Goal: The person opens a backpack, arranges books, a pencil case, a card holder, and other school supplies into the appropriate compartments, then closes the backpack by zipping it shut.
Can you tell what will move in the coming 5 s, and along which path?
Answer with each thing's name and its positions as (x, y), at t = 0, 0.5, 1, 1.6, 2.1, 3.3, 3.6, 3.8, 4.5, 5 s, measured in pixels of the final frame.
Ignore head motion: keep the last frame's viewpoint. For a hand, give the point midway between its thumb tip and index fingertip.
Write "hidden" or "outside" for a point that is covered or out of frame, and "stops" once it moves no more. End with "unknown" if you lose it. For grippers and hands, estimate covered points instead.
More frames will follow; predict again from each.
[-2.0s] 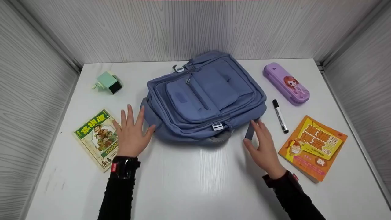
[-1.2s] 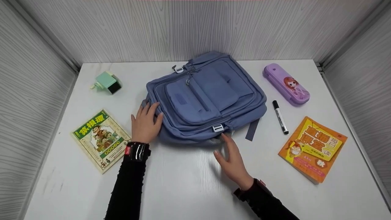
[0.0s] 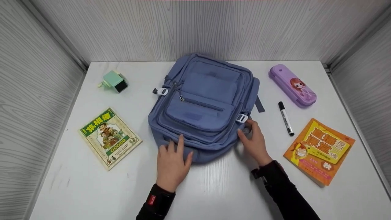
left hand: (185, 140) (185, 142) (154, 115) (162, 130) (184, 149) (217, 150) (214, 147) (199, 137) (167, 118) (168, 118)
right hand: (240, 123) (243, 120) (212, 149) (219, 145) (236, 129) (247, 101) (249, 101) (250, 102) (179, 152) (176, 147)

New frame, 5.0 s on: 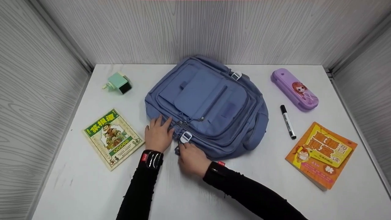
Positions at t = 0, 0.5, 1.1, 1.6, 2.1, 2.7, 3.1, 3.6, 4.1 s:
left hand: (171, 120) (173, 120) (174, 122) (174, 122) (174, 122) (174, 123) (203, 130) (232, 143) (229, 143)
right hand: (179, 148) (187, 148) (207, 153) (227, 157) (244, 150) (253, 142) (250, 143) (245, 150) (249, 147)

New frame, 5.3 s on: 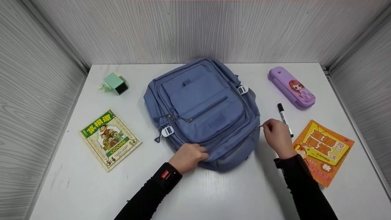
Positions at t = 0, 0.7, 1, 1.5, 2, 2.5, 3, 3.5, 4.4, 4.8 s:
left hand: (196, 153) (175, 141) (195, 138) (231, 138) (229, 140) (220, 148) (213, 153) (210, 153) (129, 131) (102, 156)
right hand: (261, 123) (258, 129) (255, 131) (252, 133) (252, 134) (253, 128) (254, 115) (253, 111) (214, 147) (213, 148)

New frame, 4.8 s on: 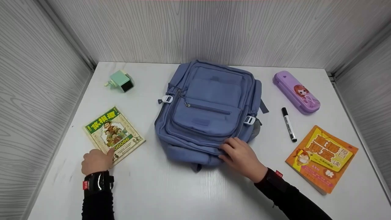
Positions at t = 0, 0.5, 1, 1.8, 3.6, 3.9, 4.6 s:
left hand: (105, 153) (111, 150) (107, 150) (89, 155) unknown
right hand: (217, 149) (217, 150) (221, 146) (233, 107) (235, 101) (234, 103) (233, 137)

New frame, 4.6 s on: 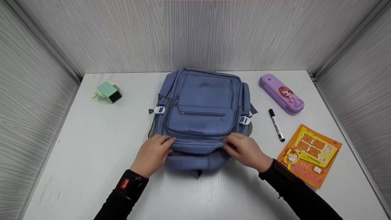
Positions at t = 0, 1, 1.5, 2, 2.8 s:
blue backpack: (202, 119) (212, 120) stops
left hand: (172, 141) (193, 150) (193, 150) (193, 150) (189, 132)
right hand: (223, 141) (313, 158) (314, 155) (308, 159) (317, 156)

